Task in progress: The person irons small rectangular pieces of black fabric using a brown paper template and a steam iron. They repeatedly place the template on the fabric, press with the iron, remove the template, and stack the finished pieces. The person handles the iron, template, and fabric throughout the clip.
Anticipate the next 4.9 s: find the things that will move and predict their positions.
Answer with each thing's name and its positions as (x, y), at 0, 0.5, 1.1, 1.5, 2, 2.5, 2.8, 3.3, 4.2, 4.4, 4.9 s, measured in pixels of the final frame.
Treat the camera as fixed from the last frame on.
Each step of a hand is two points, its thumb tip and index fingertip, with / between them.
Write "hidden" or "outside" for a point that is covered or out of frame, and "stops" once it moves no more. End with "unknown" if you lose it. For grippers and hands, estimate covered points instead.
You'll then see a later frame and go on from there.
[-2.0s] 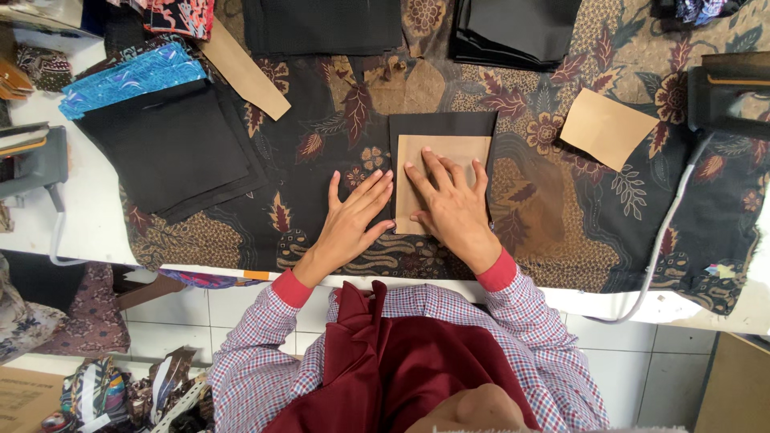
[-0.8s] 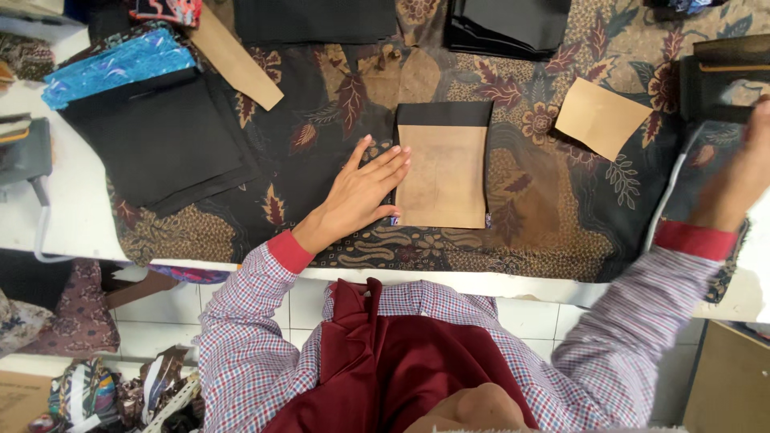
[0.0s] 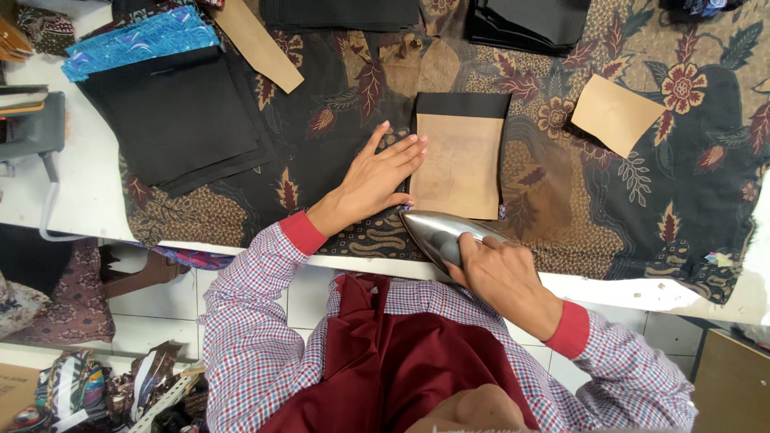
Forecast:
steam iron: (455, 244) (442, 237) (439, 213) (438, 200) (440, 182) (440, 165) (440, 165) (442, 141) (612, 162) (763, 153) outside
left hand: (409, 204)/(424, 151) (408, 177)/(422, 157) (414, 151)/(427, 152) (417, 151)/(425, 148) (423, 109)/(427, 111) (421, 114)/(433, 93) (418, 100)/(423, 95) (428, 72)/(436, 62) (420, 200)/(414, 180) (422, 198)/(417, 180) (431, 197)/(427, 173)
right hand: (448, 265)/(474, 252) (433, 249)/(459, 244) (431, 221)/(457, 221) (430, 210)/(456, 210) (432, 194)/(458, 195) (434, 173)/(459, 175) (434, 173)/(460, 176) (438, 146)/(460, 152) (630, 176)/(646, 154) outside (641, 189)/(664, 188)

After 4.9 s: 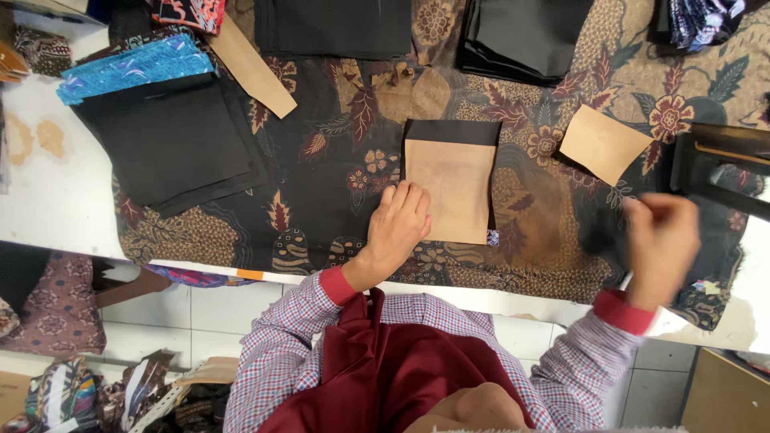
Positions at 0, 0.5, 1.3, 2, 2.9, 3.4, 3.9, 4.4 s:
small brown paper square: (603, 144) (577, 113) (408, 161) (427, 107) (650, 126) stops
left hand: (426, 216)/(422, 193) (435, 197)/(424, 177) (451, 218)/(444, 202) (456, 197)/(453, 183) (481, 181)/(500, 162) stops
right hand: (631, 209)/(654, 208) (581, 137)/(568, 109) (428, 182)/(403, 176) (456, 127)/(428, 105) (506, 139)/(520, 113) (508, 134)/(515, 125) (516, 152)/(519, 143) (514, 161)/(519, 139)

